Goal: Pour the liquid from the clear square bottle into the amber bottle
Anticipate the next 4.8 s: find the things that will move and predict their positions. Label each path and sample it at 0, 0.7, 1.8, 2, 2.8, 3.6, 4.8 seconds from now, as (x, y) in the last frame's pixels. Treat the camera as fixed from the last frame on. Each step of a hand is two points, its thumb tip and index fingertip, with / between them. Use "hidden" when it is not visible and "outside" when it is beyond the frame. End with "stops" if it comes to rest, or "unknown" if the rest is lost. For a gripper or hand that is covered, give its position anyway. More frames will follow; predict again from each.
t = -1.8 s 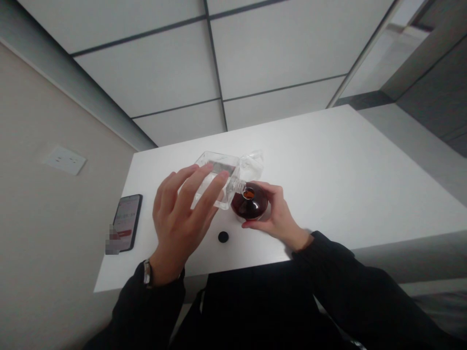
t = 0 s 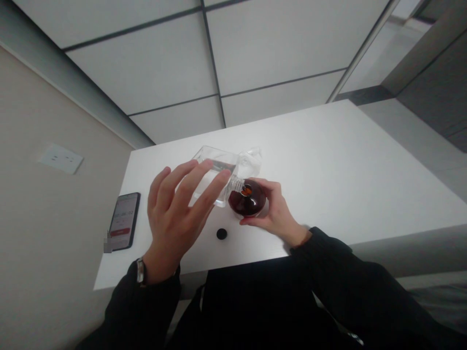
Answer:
left hand: (207, 191)/(228, 170) (207, 191)/(233, 170) (210, 190)/(229, 174) (208, 190)/(230, 173) (211, 190)/(233, 175) (207, 190)/(239, 177) (207, 191)/(245, 179)

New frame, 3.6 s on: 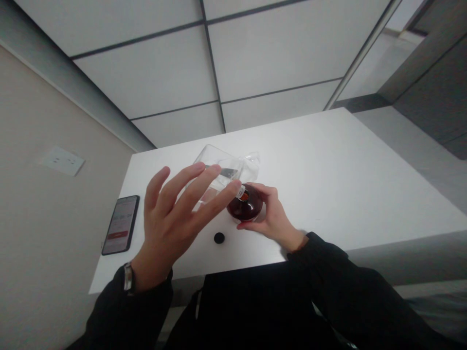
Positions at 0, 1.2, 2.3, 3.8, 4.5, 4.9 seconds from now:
clear square bottle: (217, 177) (218, 175) (221, 177) (229, 178) (233, 180) (236, 179)
left hand: (205, 194)/(235, 182) (205, 195)/(241, 183) (212, 196)/(243, 189) (218, 199)/(257, 196) (228, 205)/(264, 198) (224, 205)/(270, 199)

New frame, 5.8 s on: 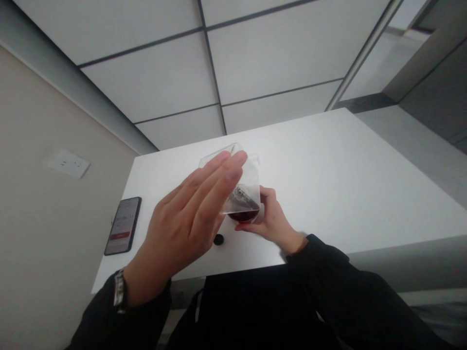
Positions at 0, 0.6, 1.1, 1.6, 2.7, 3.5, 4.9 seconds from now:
clear square bottle: (233, 181) (232, 178) (235, 179) (235, 181) (236, 183) (235, 182) (205, 203)
left hand: (224, 202)/(251, 162) (222, 198)/(230, 153) (220, 199)/(244, 171) (222, 201)/(254, 174) (226, 202)/(269, 181) (226, 202)/(261, 182) (203, 214)/(195, 196)

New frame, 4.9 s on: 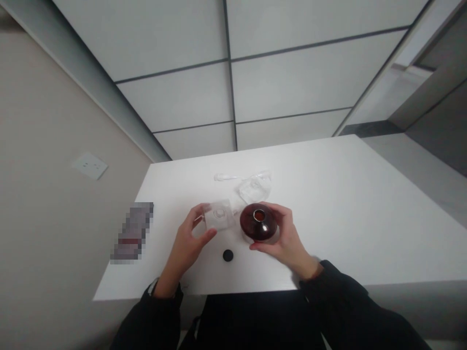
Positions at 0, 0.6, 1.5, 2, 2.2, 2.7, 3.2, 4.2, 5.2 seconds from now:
clear square bottle: (255, 189) (255, 189) (256, 190) (289, 191) (299, 193) (294, 196) (291, 197) (288, 193) (281, 194)
left hand: (216, 227)/(208, 208) (221, 233)/(215, 209) (232, 233)/(225, 194) (203, 191)/(209, 183) (196, 187)/(195, 201) (196, 186)/(189, 207) (190, 186)/(194, 195) (192, 186)/(198, 192) (193, 186)/(199, 192)
right hand: (248, 249)/(264, 205) (269, 248)/(272, 202) (256, 204)/(251, 175) (284, 207)/(287, 172) (295, 212)/(302, 170) (293, 214)/(299, 171) (293, 210)/(295, 172) (289, 202)/(293, 174) (283, 207)/(290, 183)

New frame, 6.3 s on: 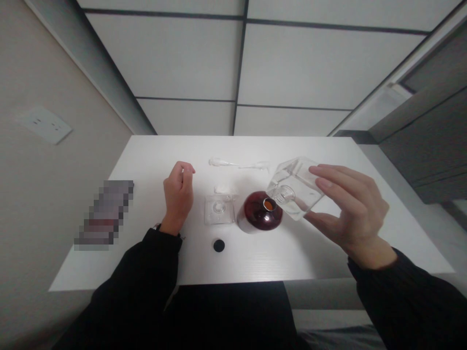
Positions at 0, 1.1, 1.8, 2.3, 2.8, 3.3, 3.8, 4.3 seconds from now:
right hand: (287, 201)/(324, 179) (297, 195)/(314, 182) (295, 198)/(309, 185) (295, 197)/(308, 187) (297, 193)/(305, 188) (299, 190)/(301, 190) (299, 189)/(299, 193) (302, 187)/(304, 194)

